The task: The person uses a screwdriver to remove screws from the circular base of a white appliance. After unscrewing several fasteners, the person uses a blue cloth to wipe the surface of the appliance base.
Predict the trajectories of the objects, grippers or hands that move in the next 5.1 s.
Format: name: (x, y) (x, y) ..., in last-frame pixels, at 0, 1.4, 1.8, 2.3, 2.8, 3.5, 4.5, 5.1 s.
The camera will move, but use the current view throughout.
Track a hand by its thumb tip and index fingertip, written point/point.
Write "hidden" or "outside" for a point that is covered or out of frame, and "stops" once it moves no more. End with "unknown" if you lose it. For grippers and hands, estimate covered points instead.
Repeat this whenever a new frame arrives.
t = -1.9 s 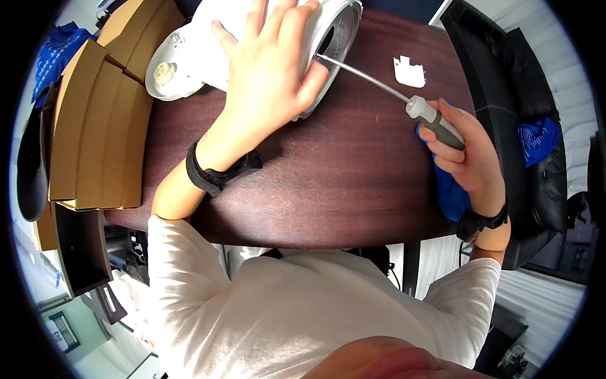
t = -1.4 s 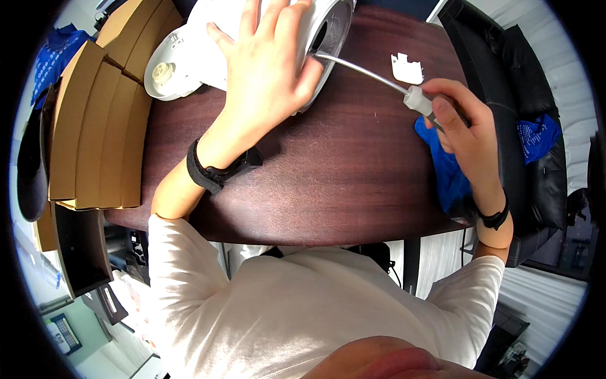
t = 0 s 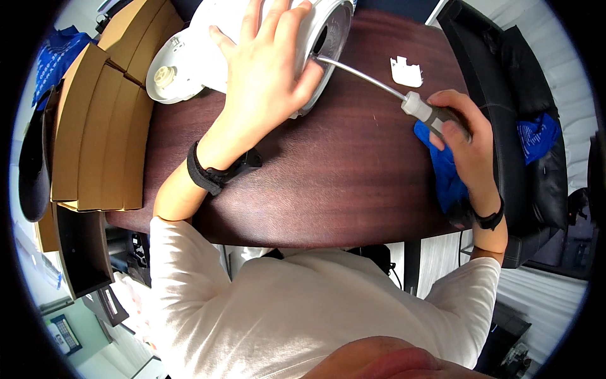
gray-handled screwdriver: (411, 102) (416, 99) (389, 133) (416, 81) (419, 92) (410, 109) (402, 108) (410, 98)
right hand: (437, 123)/(431, 104) (437, 131)/(446, 106) (441, 118)/(431, 102) (465, 87)/(451, 83) (466, 110)/(459, 100) (453, 119)/(422, 104) (432, 109)/(407, 121) (429, 120)/(427, 98)

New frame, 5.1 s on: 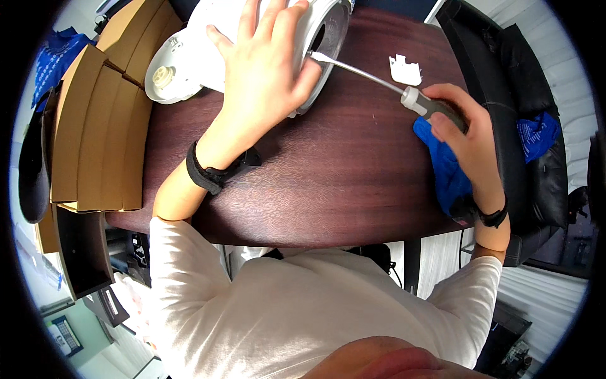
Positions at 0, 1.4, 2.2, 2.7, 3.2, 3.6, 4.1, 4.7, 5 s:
gray-handled screwdriver: (409, 97) (408, 100) (410, 96) (414, 89) (420, 80) (422, 79) (374, 131) (369, 125) (396, 118)
small metal screw: (310, 53) (309, 50) (310, 51) (310, 52) (311, 52) (310, 114) (310, 114) (302, 109) (326, 94)
right hand: (428, 118)/(426, 97) (440, 106)/(417, 100) (429, 123)/(429, 93) (437, 115)/(434, 85) (444, 106)/(444, 81) (433, 105)/(434, 84) (390, 142)/(388, 130) (385, 136)/(383, 125) (410, 130)/(407, 119)

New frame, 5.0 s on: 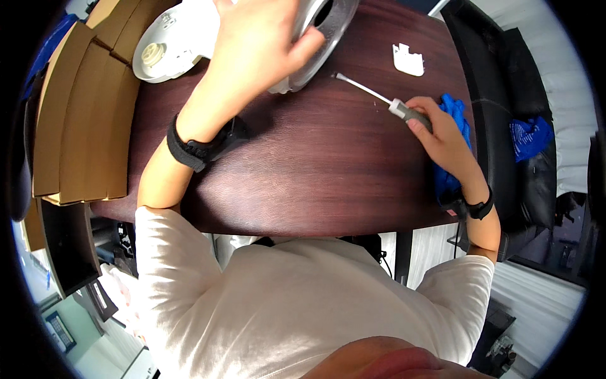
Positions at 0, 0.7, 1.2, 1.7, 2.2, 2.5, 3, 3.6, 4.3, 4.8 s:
gray-handled screwdriver: (396, 106) (455, 111) (447, 117) (445, 118) (445, 118) (448, 119) (452, 118) (454, 118) (445, 117) (445, 117)
white rice cooker: (263, 28) (270, 23) (274, 23) stops
small metal screw: (332, 76) (425, 74) (419, 80) (416, 77) (415, 76) (419, 75) hidden hidden (421, 72) (420, 73)
right hand: (412, 119)/(409, 108) (462, 119)/(462, 115) (452, 129)/(457, 122) (418, 79)/(430, 83) (417, 76)/(423, 81) (419, 77)/(422, 84) (423, 73)/(424, 80) (427, 56)/(424, 69) (427, 67)/(431, 84) (422, 68)/(430, 83)

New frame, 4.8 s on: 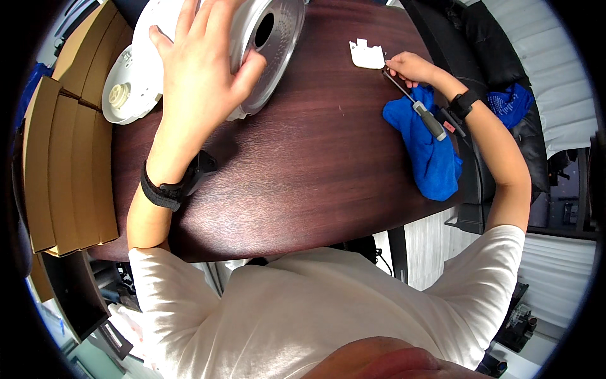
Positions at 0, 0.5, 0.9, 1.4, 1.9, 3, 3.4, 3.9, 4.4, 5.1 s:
gray-handled screwdriver: (418, 106) (418, 106) (418, 106) (418, 106) (418, 106) (403, 100) (375, 99) (345, 111) (349, 110) (348, 107)
white rice cooker: (220, 47) (219, 47) (219, 48) (219, 47) (218, 47) (208, 54) (229, 42) (223, 51) stops
left hand: (248, 45)/outside (246, 46)/outside (247, 46)/outside (247, 45)/outside (247, 48)/outside (245, 45)/outside (232, 52)/outside (250, 53)/outside (251, 47)/outside (242, 48)/outside
right hand: (386, 60)/(397, 74) (385, 64)/(396, 74) (390, 65)/(398, 74) (387, 67)/(395, 73) (407, 82)/(421, 89) (418, 117)/(414, 130) (388, 117)/(381, 131) (351, 134)/(353, 135) (356, 132)/(351, 131) (359, 124)/(351, 131)

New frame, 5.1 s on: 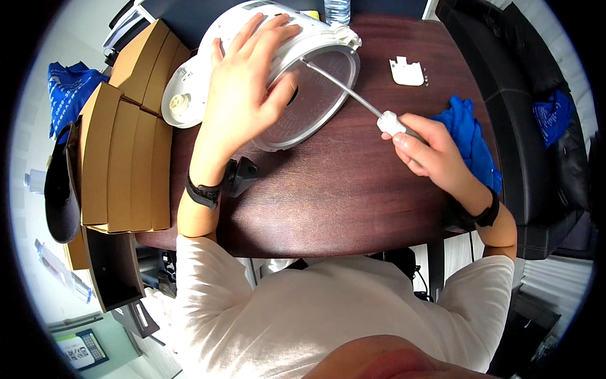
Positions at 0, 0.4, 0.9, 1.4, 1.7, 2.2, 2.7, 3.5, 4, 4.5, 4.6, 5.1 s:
gray-handled screwdriver: (387, 122) (398, 102) (398, 109) (393, 119) (394, 112) (392, 116) (391, 115) (388, 123) (385, 124) (386, 123) (385, 125) (399, 104)
right hand: (394, 137)/(388, 144) (403, 121)/(404, 110) (403, 120)/(397, 127) (408, 116)/(393, 150) (402, 118)/(396, 136) (395, 128)/(394, 135) (393, 127)/(394, 140) (397, 124)/(378, 144) (395, 125)/(375, 149) (395, 124)/(377, 148) (394, 127)/(376, 148) (394, 124)/(401, 115)

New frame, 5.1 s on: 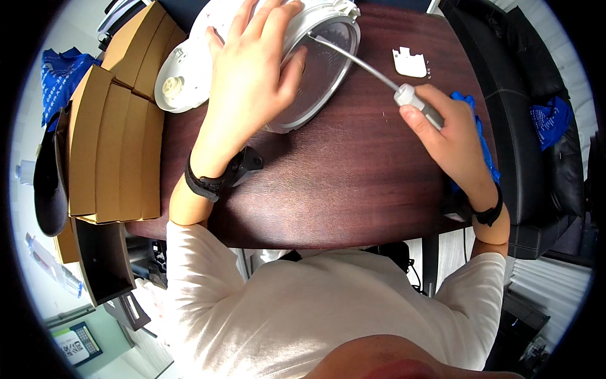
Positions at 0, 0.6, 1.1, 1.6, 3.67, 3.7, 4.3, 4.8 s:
gray-handled screwdriver: (403, 94) (396, 101) (394, 101) (416, 81) (401, 103) (398, 106) (391, 112) (387, 114)
right hand: (400, 114)/(406, 105) (402, 109)/(388, 123) (399, 107)/(387, 121) (413, 98)/(426, 79) (407, 110)/(401, 122) (406, 112)/(396, 131) (403, 108)/(387, 141) (402, 110)/(383, 146)

